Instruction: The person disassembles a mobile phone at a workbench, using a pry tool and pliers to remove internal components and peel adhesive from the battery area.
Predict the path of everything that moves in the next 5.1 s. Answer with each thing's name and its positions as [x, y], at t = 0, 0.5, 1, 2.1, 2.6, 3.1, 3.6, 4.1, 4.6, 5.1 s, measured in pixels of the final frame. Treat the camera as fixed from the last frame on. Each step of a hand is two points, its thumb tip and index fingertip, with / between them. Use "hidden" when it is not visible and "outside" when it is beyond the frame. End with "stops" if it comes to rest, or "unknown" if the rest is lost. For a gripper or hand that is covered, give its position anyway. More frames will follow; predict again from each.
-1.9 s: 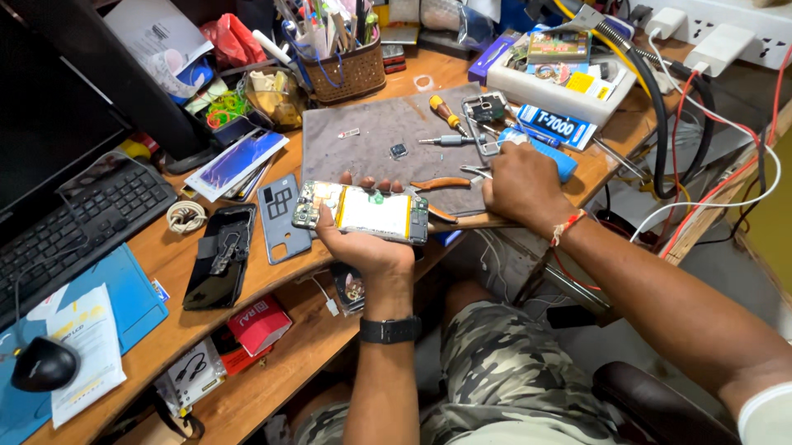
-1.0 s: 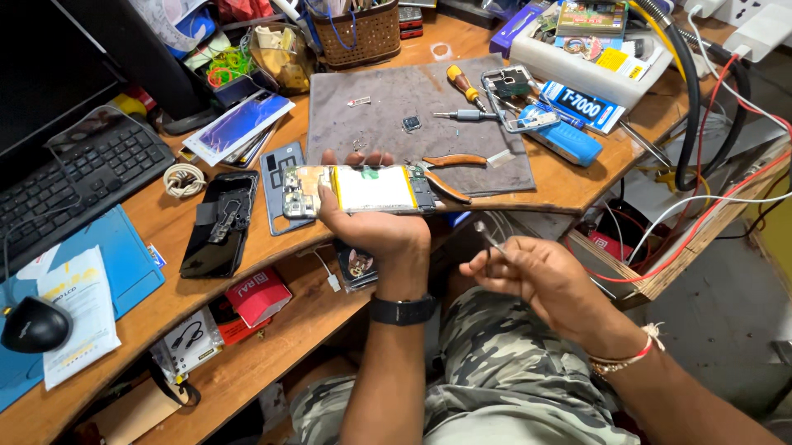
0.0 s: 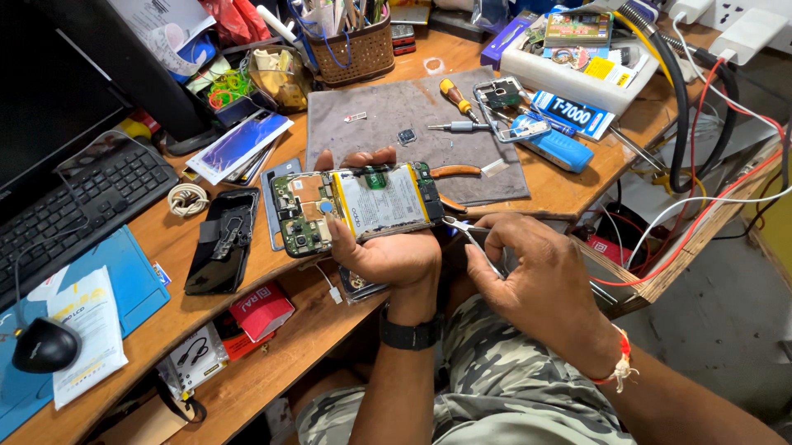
opened smartphone with exposed battery: [356, 204] [358, 205] [360, 201] [478, 219] [467, 210] [366, 176] [361, 179] [360, 183] stops
small silver metal nippers: [480, 239] [479, 240] [480, 243] [482, 279] [513, 251] [510, 219] [492, 209] [483, 219] [470, 224] [471, 226]
left hand: [326, 220]/[327, 155] [327, 219]/[327, 154] [317, 215]/[331, 153] [476, 164]/[516, 188] [443, 168]/[487, 172] [335, 178]/[363, 142] [329, 187]/[333, 141] [327, 192]/[307, 146] [326, 196]/[302, 149] [325, 195]/[322, 148]
right hand: [471, 251]/[497, 255] [469, 248]/[492, 251] [468, 253]/[495, 258] [498, 300]/[506, 288] [528, 278]/[539, 264] [492, 218]/[513, 214] [488, 222]/[515, 224] [477, 231]/[501, 228] [468, 239]/[494, 238] [471, 241]/[490, 233]

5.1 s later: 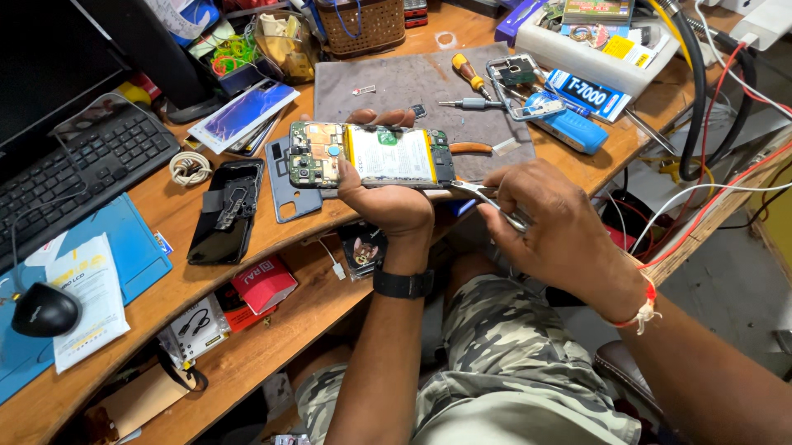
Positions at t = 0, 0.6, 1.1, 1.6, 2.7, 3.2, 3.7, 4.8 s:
opened smartphone with exposed battery: [370, 156] [404, 148] [464, 172] [388, 142] [395, 129] stops
small silver metal nippers: [486, 197] [503, 208] [536, 190] [522, 179] [483, 160] [476, 167] [471, 171] [469, 180]
left hand: [337, 160]/[335, 112] [363, 119]/[415, 109] [427, 133]/[479, 130] [347, 139]/[380, 105] [367, 122]/[379, 93] [367, 123]/[383, 96] [370, 128]/[363, 97] [370, 127]/[375, 92]
right hand: [485, 212]/[506, 203] [496, 217]/[525, 215] [524, 206]/[536, 176] [515, 191]/[533, 185] [480, 167]/[494, 169] [473, 174]/[486, 178] [469, 175]/[480, 179] [462, 185]/[474, 189]

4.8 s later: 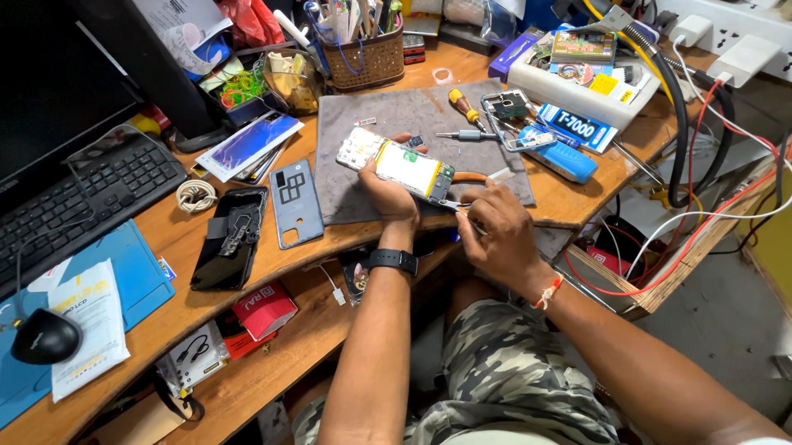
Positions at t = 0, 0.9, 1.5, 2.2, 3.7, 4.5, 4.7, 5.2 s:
opened smartphone with exposed battery: [395, 166] [412, 173] [416, 178] [397, 168] [390, 164] stops
small silver metal nippers: [467, 211] [444, 215] [473, 213] [507, 211] [468, 184] [468, 192] stops
left hand: [372, 160]/[376, 127] [389, 150]/[418, 127] [401, 151]/[435, 139] [377, 159]/[388, 132] [378, 165]/[360, 135] stops
right hand: [461, 216]/[472, 219] [448, 232]/[452, 225] [460, 231]/[442, 222] [494, 207]/[500, 206] [470, 192]/[481, 191] [469, 197]/[478, 198] [466, 200]/[475, 197] [465, 200]/[469, 190]

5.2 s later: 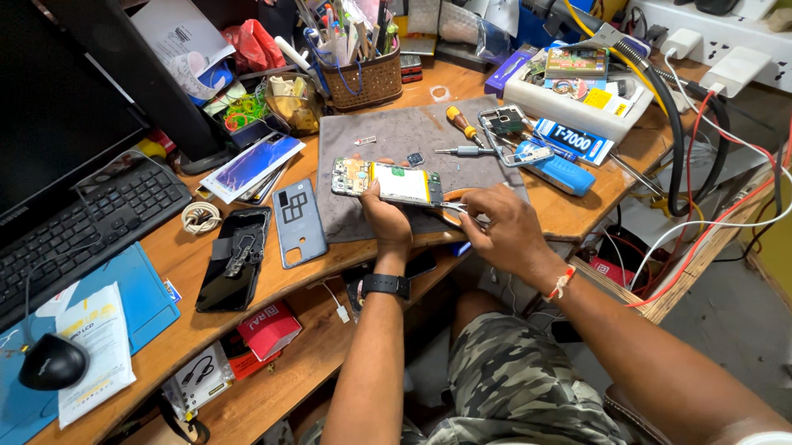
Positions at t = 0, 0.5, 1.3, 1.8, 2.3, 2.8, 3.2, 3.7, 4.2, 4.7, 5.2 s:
opened smartphone with exposed battery: [387, 183] [409, 195] [396, 187] [400, 183] [399, 183] [400, 185] [400, 183] [398, 185] [397, 192] [403, 203] [414, 195]
small silver metal nippers: [462, 210] [443, 237] [473, 201] [484, 206] [478, 208] [477, 209] [474, 209] [468, 213] [454, 232] [469, 230] [484, 228]
left hand: [372, 183]/[363, 156] [385, 175]/[411, 153] [390, 183]/[387, 158] [407, 187]/[407, 175] [404, 185]/[390, 161] [407, 190]/[411, 180] [405, 187]/[407, 170] [403, 188]/[396, 166] [385, 177]/[394, 159] [389, 170]/[424, 168] [403, 172]/[424, 175]
right hand: [464, 217]/[467, 208] [451, 250]/[450, 243] [470, 206]/[479, 207] [485, 213]/[492, 212] [483, 215]/[490, 207] [479, 215]/[490, 211] [478, 215]/[491, 213] [473, 218]/[485, 221] [460, 242]/[464, 235] [450, 264]/[437, 248] [419, 247]/[401, 251]

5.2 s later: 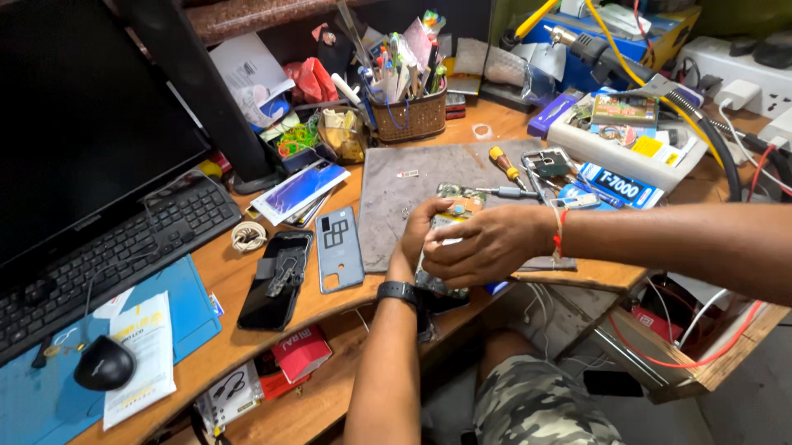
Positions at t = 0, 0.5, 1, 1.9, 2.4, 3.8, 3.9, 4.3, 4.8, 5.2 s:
opened smartphone with exposed battery: [453, 220] [441, 216] [438, 209] [439, 212] [438, 212] [439, 220] stops
small silver metal nippers: [526, 259] [541, 258] [522, 246] [510, 251] [509, 251] [517, 237] [528, 267] [526, 264] [513, 262] [510, 261]
left hand: [444, 197]/[465, 201] [436, 204]/[434, 183] [442, 205]/[429, 182] [441, 209]/[431, 184] [439, 211]/[430, 185] [424, 196]/[438, 188] [427, 198]/[435, 186] [431, 202]/[433, 186] [433, 204]/[432, 186] [437, 206]/[436, 187]
right hand: [460, 272]/[442, 275] [539, 266]/[547, 266] [520, 250]/[530, 249] [511, 255]/[520, 257] [510, 255]/[517, 254] [508, 251]/[515, 252] [523, 267]/[529, 270] [529, 274]/[536, 271] [518, 267]/[529, 247] [514, 270]/[530, 268]

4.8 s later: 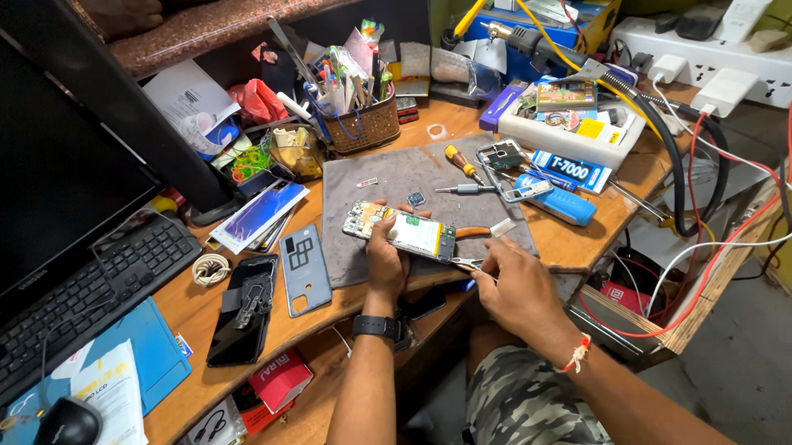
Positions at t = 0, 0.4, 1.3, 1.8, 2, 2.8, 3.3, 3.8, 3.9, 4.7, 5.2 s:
opened smartphone with exposed battery: [400, 231] [403, 232] [404, 230] [403, 230] [402, 232] [399, 231] [397, 231] [396, 232] [395, 232] [402, 249] [392, 237]
small silver metal nippers: [473, 266] [470, 265] [489, 257] [479, 262] [484, 263] [469, 260] [468, 257] [463, 259] [460, 261] [452, 251] [446, 244]
left hand: [388, 218]/[386, 200] [393, 220]/[390, 200] [393, 221]/[389, 200] [393, 221]/[388, 201] [393, 222]/[388, 201] [392, 227]/[383, 201] [390, 228]/[383, 202] [386, 228]/[380, 202] [384, 228]/[380, 203] [389, 216]/[418, 212] [377, 221]/[390, 203]
right hand: [478, 271]/[486, 249] [475, 274]/[490, 270] [489, 266]/[500, 264] [486, 271]/[485, 260] [487, 268]/[491, 261] [478, 268]/[486, 265] [475, 264]/[484, 260] [466, 267]/[476, 267] [467, 269]/[476, 268] [442, 306]/[437, 294] [443, 260]/[449, 253]

